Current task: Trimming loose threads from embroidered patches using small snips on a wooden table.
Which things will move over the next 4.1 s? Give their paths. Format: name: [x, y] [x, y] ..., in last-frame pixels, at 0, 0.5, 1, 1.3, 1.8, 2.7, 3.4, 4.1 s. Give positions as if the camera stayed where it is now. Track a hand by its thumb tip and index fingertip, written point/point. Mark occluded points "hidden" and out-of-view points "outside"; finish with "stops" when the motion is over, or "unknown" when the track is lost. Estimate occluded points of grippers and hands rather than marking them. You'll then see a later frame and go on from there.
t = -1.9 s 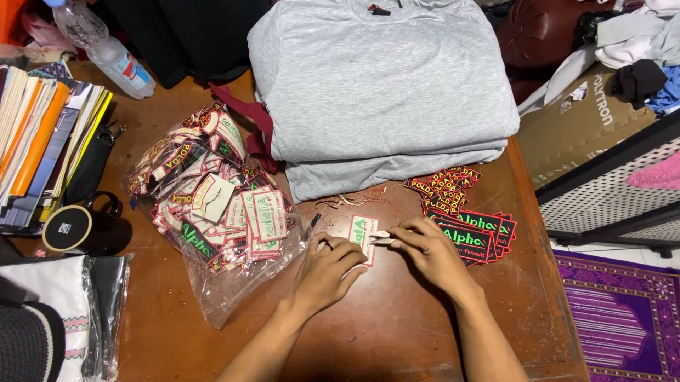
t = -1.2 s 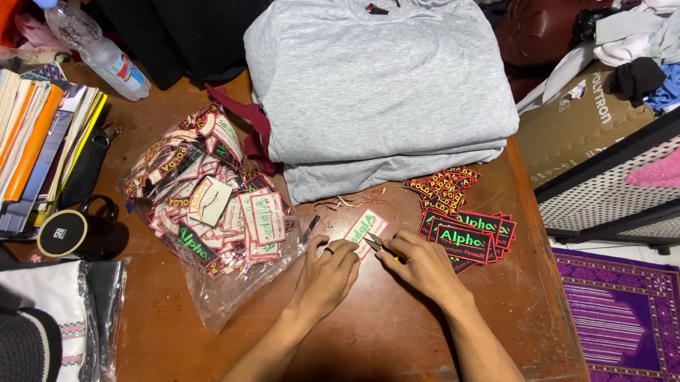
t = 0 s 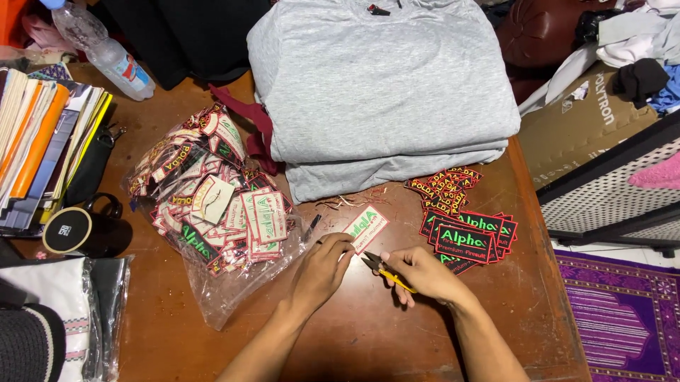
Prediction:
white-backed Alpha embroidered patch: [363, 230] [366, 234] [373, 244] [373, 245] [373, 247] [378, 252] [381, 257] [381, 260]
yellow-handled thread snips: [387, 272] [387, 247] [384, 250] [384, 251] [381, 254] [382, 258] [383, 263] [385, 268]
right hand: [380, 254]/[388, 283] [386, 257]/[377, 240] [382, 261]/[374, 250] [383, 262]/[374, 252] [379, 264]/[369, 254] [378, 267]/[370, 260] [384, 273]/[372, 265] [385, 280]/[373, 272]

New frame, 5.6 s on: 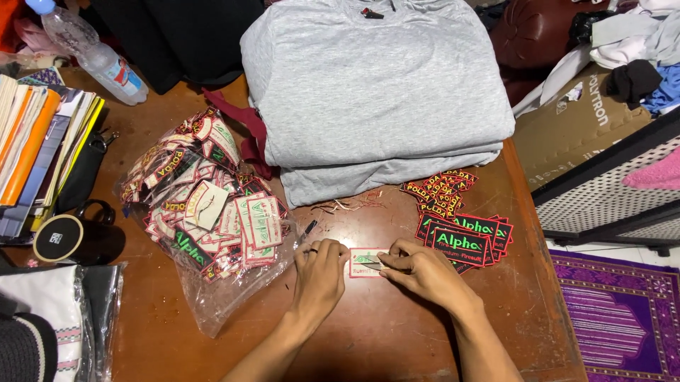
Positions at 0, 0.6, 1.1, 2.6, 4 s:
yellow-handled thread snips: [390, 265] [388, 266] [383, 256] [382, 253] [386, 251]
left hand: [346, 255]/[345, 257] [348, 266]/[349, 264] [349, 264]/[350, 264] [338, 251]/[339, 250] [353, 267]/[355, 247]

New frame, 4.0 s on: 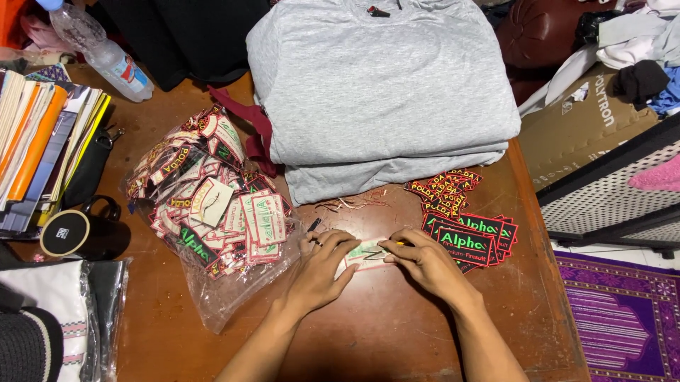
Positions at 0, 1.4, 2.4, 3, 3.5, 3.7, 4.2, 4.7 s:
left hand: [356, 265]/[359, 245] [358, 259]/[362, 262] [359, 260]/[359, 265] [337, 246]/[345, 246] [337, 259]/[349, 255] [349, 275]/[349, 255] [349, 274]/[349, 255] [352, 270]/[349, 252]

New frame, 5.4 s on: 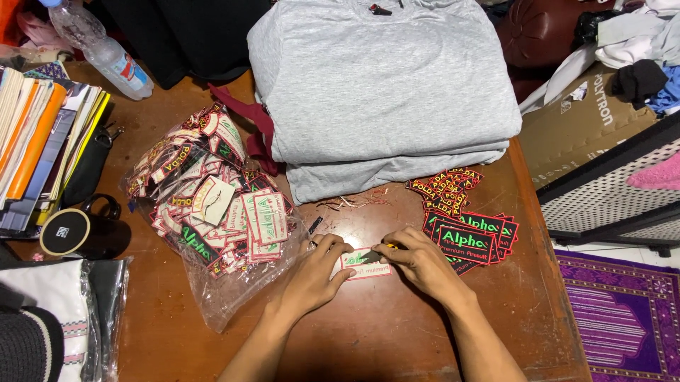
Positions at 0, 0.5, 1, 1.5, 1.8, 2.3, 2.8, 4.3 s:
yellow-handled thread snips: [384, 251] [382, 252] [386, 250] [383, 252] [383, 252] [390, 242] [393, 230] [391, 266]
right hand: [383, 260]/[371, 248] [386, 259]/[374, 252] [387, 258]/[377, 251] [387, 257]/[371, 251] [387, 258]/[371, 251] [389, 251]/[380, 238] [390, 242]/[385, 219] [382, 270]/[389, 259]

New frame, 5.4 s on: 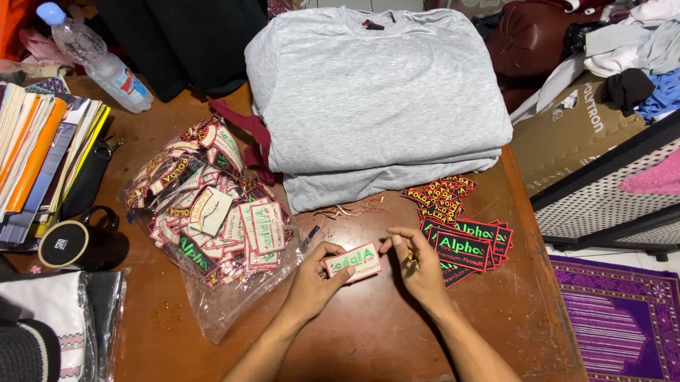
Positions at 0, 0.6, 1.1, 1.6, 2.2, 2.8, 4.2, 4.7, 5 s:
white-backed Alpha embroidered patch: [353, 263] [350, 262] [344, 257] [345, 256] [346, 254] [347, 256] [334, 250] [339, 251] [341, 251]
yellow-handled thread snips: [411, 256] [401, 247] [379, 248] [379, 248] [385, 246] [380, 250] [386, 259] [377, 250] [379, 250]
left hand: [354, 269]/[345, 258] [347, 262]/[351, 254] [344, 260]/[346, 247] [348, 261]/[352, 252] [345, 260]/[346, 248] [347, 261]/[351, 249] [337, 256]/[330, 248] [339, 258]/[350, 246] [344, 259]/[357, 248]
right hand: [395, 241]/[388, 233] [379, 258]/[395, 223] [376, 261]/[369, 240] [375, 262]/[368, 240] [382, 253]/[379, 228] [375, 261]/[370, 244] [375, 265]/[372, 238] [370, 264]/[363, 241] [368, 264]/[363, 240]

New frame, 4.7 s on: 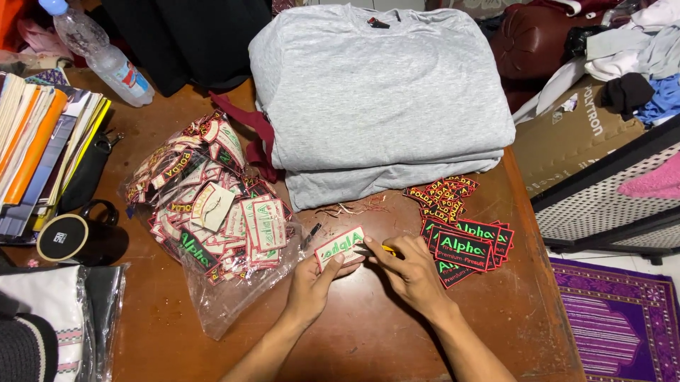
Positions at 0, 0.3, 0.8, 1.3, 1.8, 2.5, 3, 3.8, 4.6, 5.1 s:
left hand: [341, 256]/[353, 244] [346, 257]/[359, 246] [340, 254]/[348, 239] [339, 253]/[341, 235] [341, 256]/[350, 243] [343, 257]/[353, 244] [341, 256]/[350, 243] stops
right hand: [372, 262]/[366, 240] [371, 262]/[366, 238] [378, 257]/[375, 233] [382, 256]/[371, 242] [374, 263]/[366, 248] [375, 263]/[367, 249] [377, 263]/[363, 255] [380, 260]/[369, 249] stops

